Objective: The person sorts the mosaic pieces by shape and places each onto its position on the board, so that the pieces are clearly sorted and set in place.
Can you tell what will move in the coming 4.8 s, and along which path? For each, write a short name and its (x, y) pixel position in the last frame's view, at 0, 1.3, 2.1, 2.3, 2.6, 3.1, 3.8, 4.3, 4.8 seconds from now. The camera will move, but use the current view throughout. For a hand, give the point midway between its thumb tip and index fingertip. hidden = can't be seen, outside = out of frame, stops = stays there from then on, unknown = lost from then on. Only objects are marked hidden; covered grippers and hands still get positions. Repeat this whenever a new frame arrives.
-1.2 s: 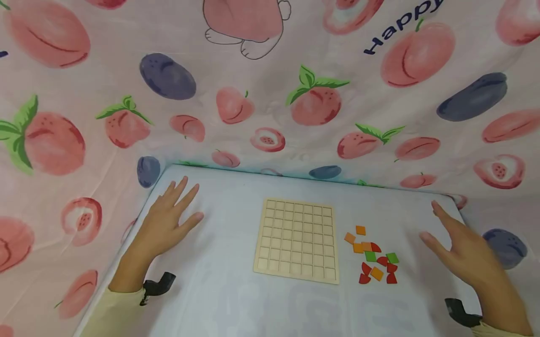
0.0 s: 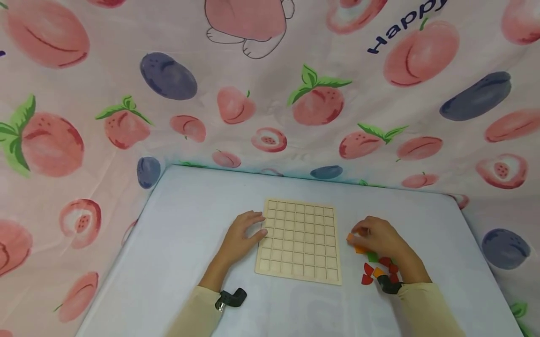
light orange square tile: (350, 239) (334, 228) (289, 221) (282, 219) (275, 218) (271, 220) stops
right hand: (351, 236) (333, 226) (291, 218) (283, 217) (276, 215) (273, 218) stops

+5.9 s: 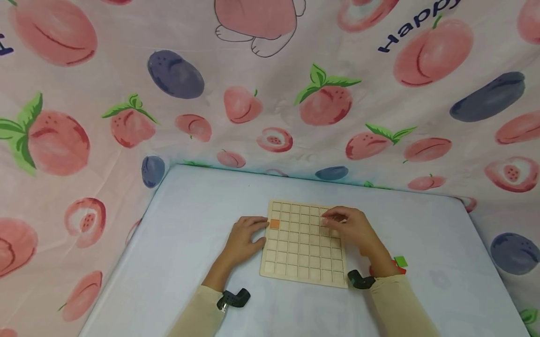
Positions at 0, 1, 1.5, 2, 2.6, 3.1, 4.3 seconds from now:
orange square tile: (368, 232) (368, 232) (367, 232) (366, 229) (350, 225) (323, 219) (289, 220)
right hand: (323, 219) (371, 231) (369, 233) (368, 232) (352, 226) (326, 221) (292, 222)

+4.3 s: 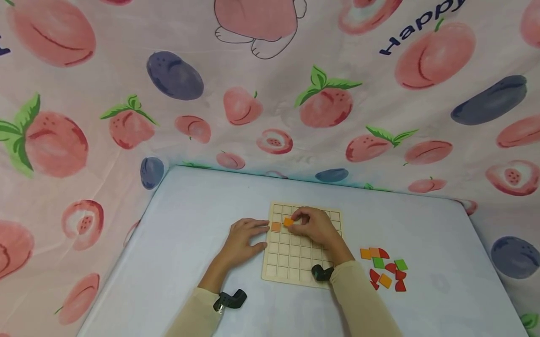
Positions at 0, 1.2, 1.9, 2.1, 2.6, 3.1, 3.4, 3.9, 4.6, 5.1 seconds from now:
right hand: (291, 224) (290, 228) (291, 225) (291, 225) (291, 226) (315, 227) (341, 232) (362, 243) (365, 250) (365, 250)

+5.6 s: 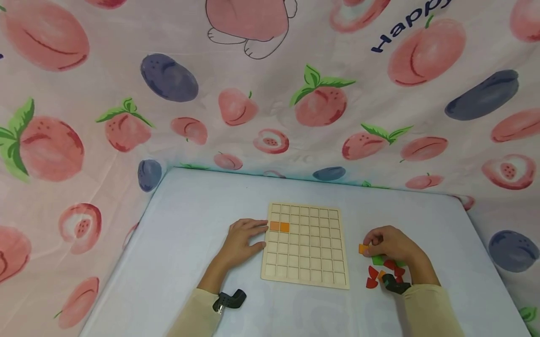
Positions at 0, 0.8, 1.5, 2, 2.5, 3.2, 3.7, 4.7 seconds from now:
orange square tile: (364, 249) (363, 249) (335, 232) (309, 228) (299, 227) stops
right hand: (364, 250) (365, 249) (335, 229) (310, 225) (301, 223) (298, 223) stops

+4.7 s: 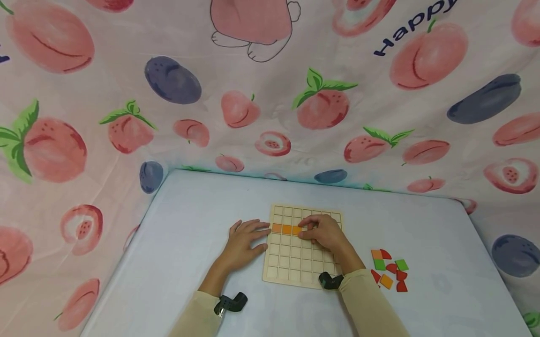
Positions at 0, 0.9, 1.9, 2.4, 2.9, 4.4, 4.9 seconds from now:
light orange square tile: (377, 254) (377, 254) (376, 253) (376, 253) (373, 248) (331, 229) (312, 226)
green square tile: (380, 265) (380, 265) (380, 265) (380, 265) (371, 258) hidden (371, 257)
right hand: (300, 230) (304, 228) (370, 247) (373, 252) (371, 248) (332, 227) (315, 225)

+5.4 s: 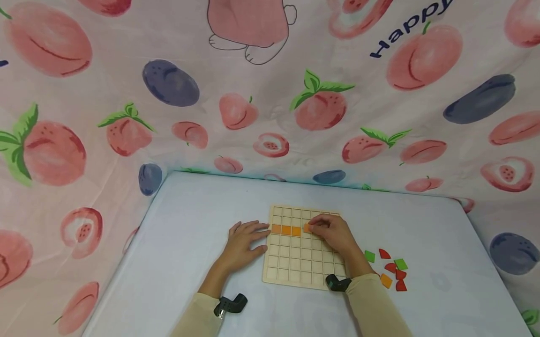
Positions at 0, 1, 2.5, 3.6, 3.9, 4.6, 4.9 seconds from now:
right hand: (310, 225) (308, 230) (308, 230) (327, 231) (350, 235) (370, 256) (369, 257)

